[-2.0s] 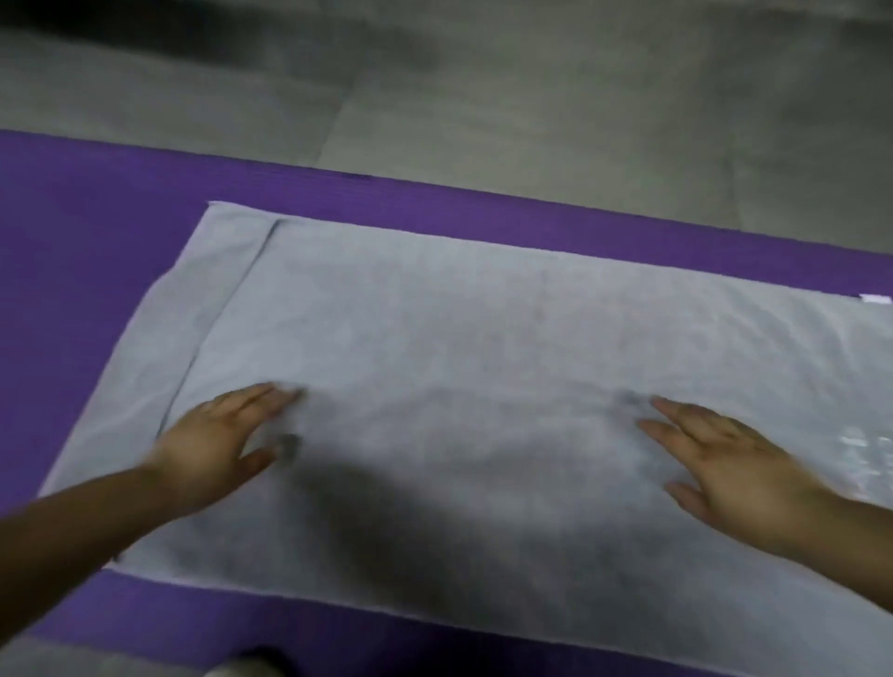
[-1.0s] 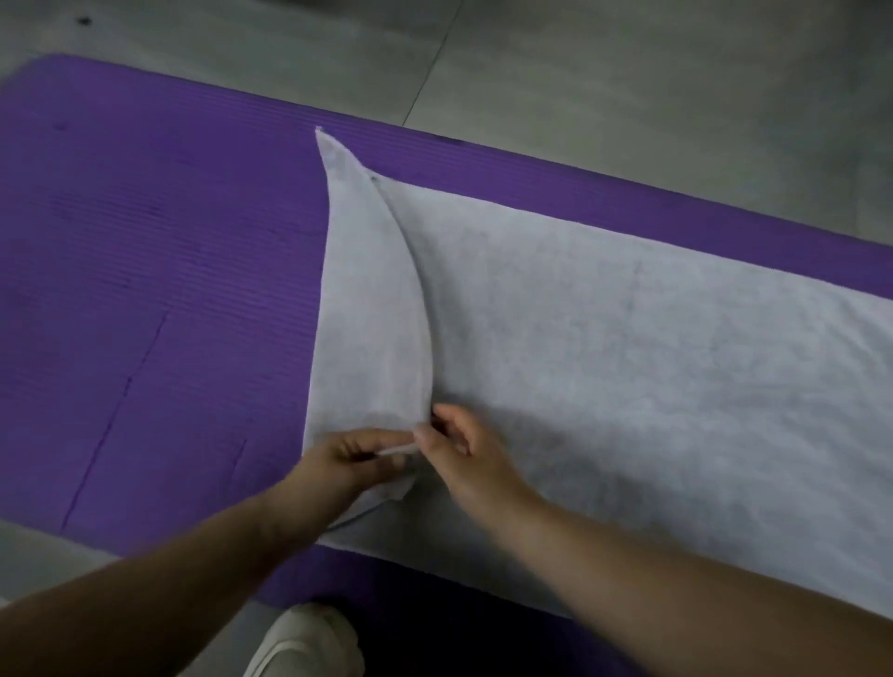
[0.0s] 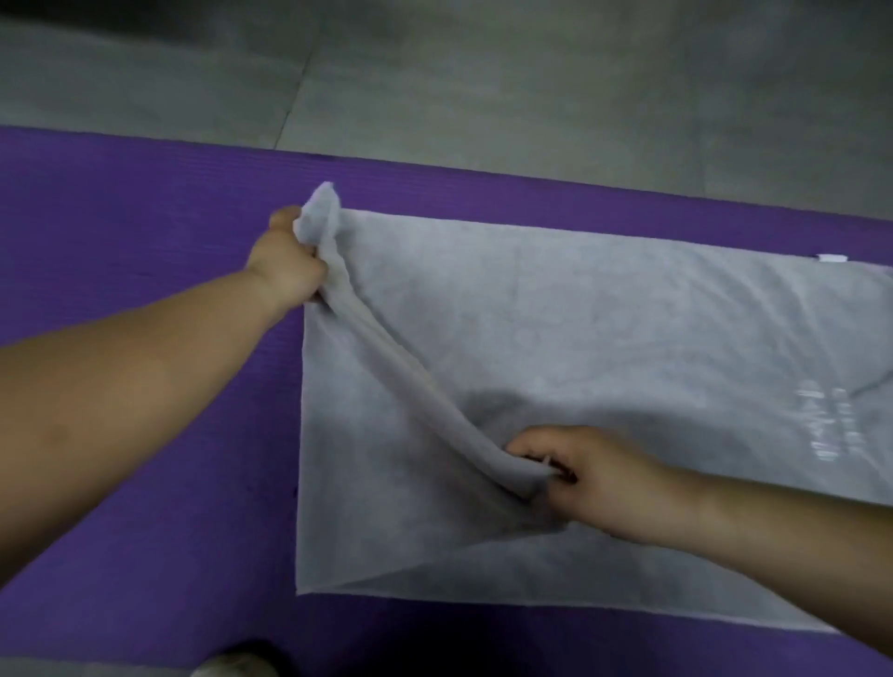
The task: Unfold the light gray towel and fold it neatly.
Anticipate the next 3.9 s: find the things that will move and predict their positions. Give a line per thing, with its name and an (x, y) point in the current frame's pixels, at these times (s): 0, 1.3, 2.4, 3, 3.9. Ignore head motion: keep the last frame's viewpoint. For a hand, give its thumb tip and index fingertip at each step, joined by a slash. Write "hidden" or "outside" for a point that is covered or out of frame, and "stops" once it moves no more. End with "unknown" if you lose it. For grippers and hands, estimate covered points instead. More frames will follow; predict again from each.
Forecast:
light gray towel: (572, 405) (631, 390) (684, 290) (545, 16) outside
left hand: (317, 258)/(296, 205) (676, 607)/(685, 592) (611, 179)/(620, 175) unknown
right hand: (518, 493)/(485, 480) outside outside unknown

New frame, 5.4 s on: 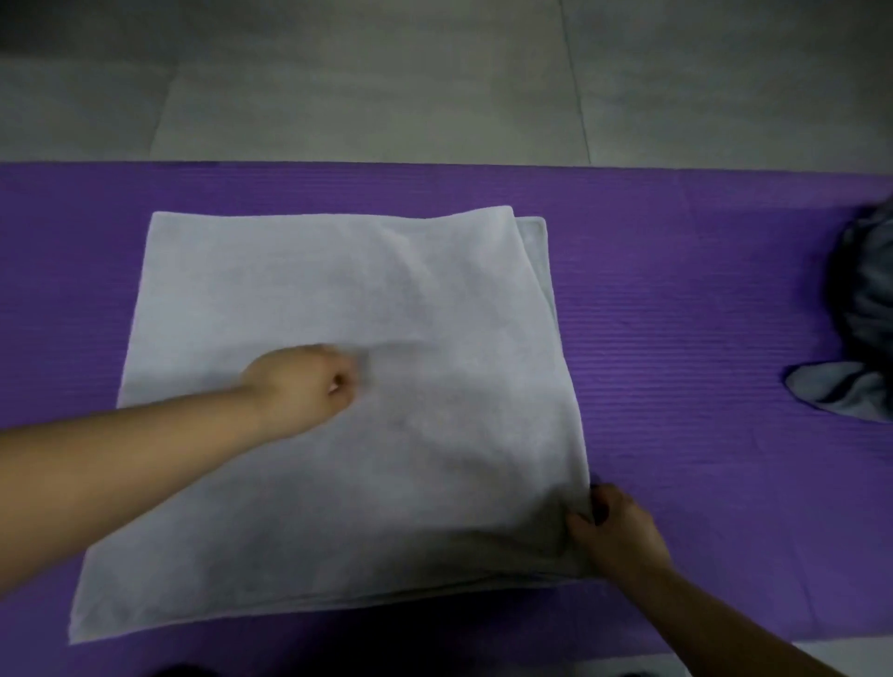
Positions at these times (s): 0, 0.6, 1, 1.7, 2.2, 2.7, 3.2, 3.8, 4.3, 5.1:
light gray towel: (370, 419) (379, 318) (315, 408) (240, 401) (214, 381) (228, 383) (217, 394) (208, 400) (208, 432) (232, 383)
left hand: (360, 372)/(358, 373) (552, 303)/(536, 285) (405, 261)/(406, 241) (207, 251)/(195, 244) (190, 198)/(172, 155) (145, 454)/(108, 394) (88, 567)/(66, 503) (106, 586)/(125, 570) (130, 533)/(126, 428) (174, 374)/(164, 319)
right hand: (565, 501)/(575, 488) (577, 499)/(586, 508) (398, 505)/(400, 488) (165, 548)/(183, 520) (74, 584)/(88, 552) (124, 588)/(127, 573) (257, 623)/(240, 614) (285, 581)/(257, 577) (326, 407)/(304, 396) (338, 288)/(359, 250)

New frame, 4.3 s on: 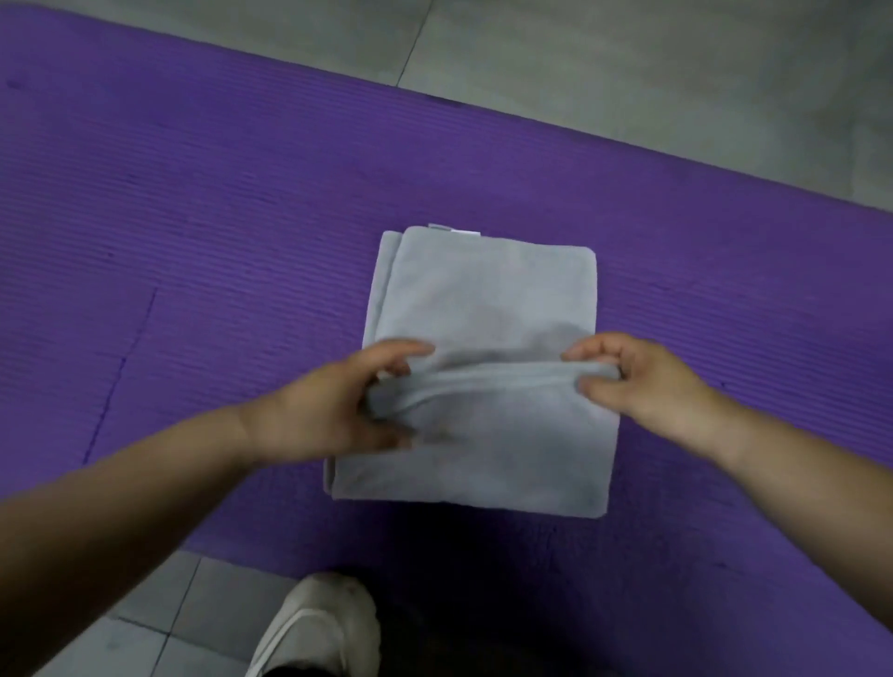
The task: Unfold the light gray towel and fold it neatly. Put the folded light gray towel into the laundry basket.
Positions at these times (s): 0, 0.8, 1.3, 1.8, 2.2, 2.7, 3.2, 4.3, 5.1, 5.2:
light gray towel: (481, 374) (485, 324) (479, 334) (472, 371) (471, 329) (467, 325) (463, 328) hidden hidden hidden
left hand: (426, 448)/(453, 351) (444, 307)/(432, 251) (394, 383)/(394, 327) (393, 417)/(379, 385) (398, 287)/(365, 304) (381, 286)/(350, 281) (403, 368)/(406, 409) unknown
right hand: (567, 382)/(556, 365) (587, 265)/(616, 232) (571, 446)/(574, 367) (596, 437)/(593, 397) (591, 296)/(608, 280) (547, 286)/(531, 286) (516, 320)/(531, 290) unknown

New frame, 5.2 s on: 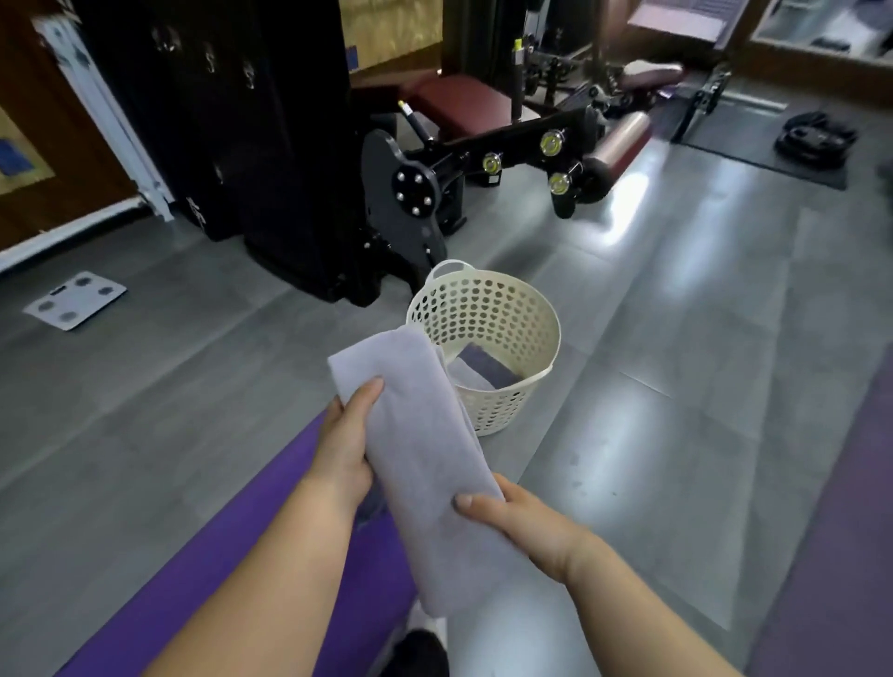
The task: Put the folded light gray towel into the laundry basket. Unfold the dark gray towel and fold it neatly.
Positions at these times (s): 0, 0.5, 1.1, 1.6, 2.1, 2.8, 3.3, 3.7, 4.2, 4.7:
light gray towel: (426, 468) (532, 266) (500, 290) (484, 355) (472, 370) (472, 374) (464, 354) (464, 354) (464, 354) hidden
dark gray towel: (371, 444) (371, 444) (371, 444) (371, 444) (371, 444) (371, 444) (371, 444) (371, 444) (378, 426) (377, 327)
left hand: (378, 378)/(381, 379) (497, 228)/(501, 234) (468, 314)/(465, 323) (438, 378)/(421, 379) (442, 370)/(431, 368) (440, 373)/(423, 377) (437, 366)/(425, 379) (408, 438)/(394, 443) (384, 423)/(380, 432) (327, 290)/(349, 297)
right hand: (455, 511)/(446, 488) (542, 248)/(533, 261) (503, 283)/(497, 282) (487, 347)/(484, 350) (471, 367)/(469, 370) (467, 369)/(452, 369) (408, 346)/(401, 339) (403, 364)/(399, 371) (403, 367)/(401, 372) (367, 299)/(328, 277)

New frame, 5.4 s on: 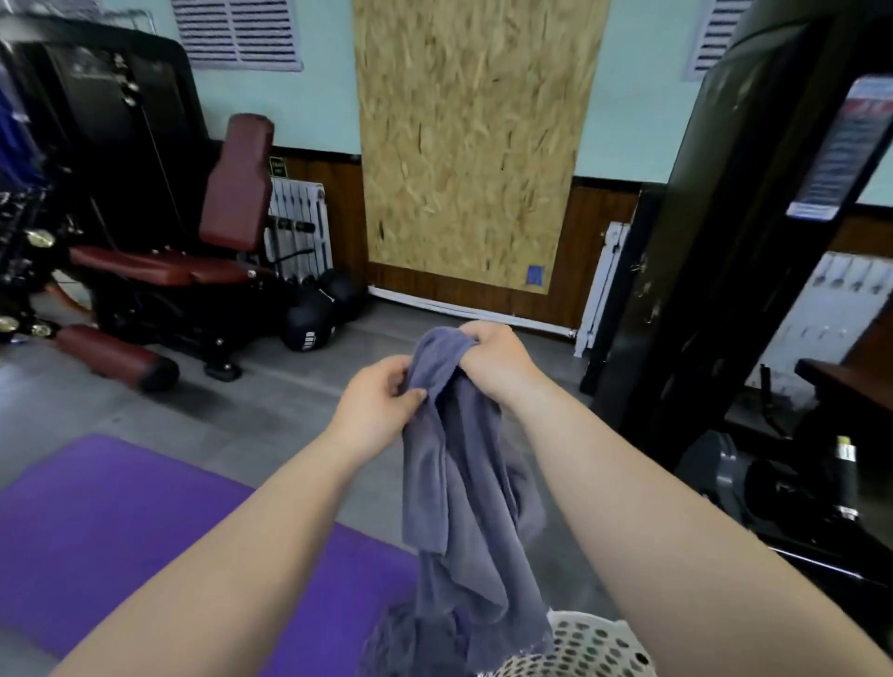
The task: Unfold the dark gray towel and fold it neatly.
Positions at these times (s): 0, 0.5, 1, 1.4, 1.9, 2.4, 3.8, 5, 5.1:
dark gray towel: (467, 503) (319, 469) (243, 427) (148, 439) (47, 488) (2, 454) (199, 601) (223, 583) (224, 583)
left hand: (417, 389)/(429, 365) (305, 352)/(296, 344) (229, 337)/(231, 338) (79, 285)/(89, 285) outside outside (201, 563)/(214, 547) (167, 633)/(189, 620) (156, 644)/(176, 633)
right hand: (450, 346)/(437, 356) (348, 346)/(346, 352) (274, 362)/(270, 361) (262, 481)/(254, 491) (154, 440)/(151, 454) (113, 497)/(95, 505) (281, 649)/(300, 637) (300, 658)/(316, 668) (299, 674)/outside

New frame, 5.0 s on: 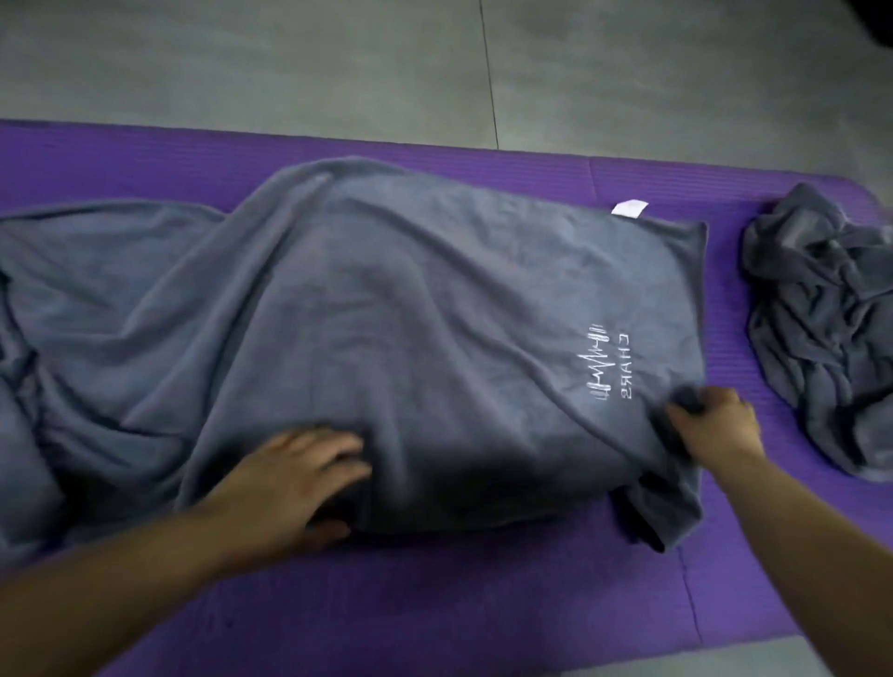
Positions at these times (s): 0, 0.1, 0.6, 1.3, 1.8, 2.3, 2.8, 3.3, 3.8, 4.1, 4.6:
dark gray towel: (370, 356) (368, 355) (364, 339) (373, 368) (390, 409) (362, 370) (65, 437) outside outside outside outside
left hand: (345, 527)/(366, 469) (334, 564)/(356, 507) (281, 444)/(273, 453) (367, 542)/(351, 542) (301, 478)/(297, 442) outside outside outside outside outside outside
right hand: (658, 406)/(686, 405) (672, 430)/(701, 435) (722, 387)/(708, 400) (744, 446)/(749, 466) (518, 411)/(535, 378) (378, 443)/(368, 366) (39, 296)/(82, 276) outside outside outside outside

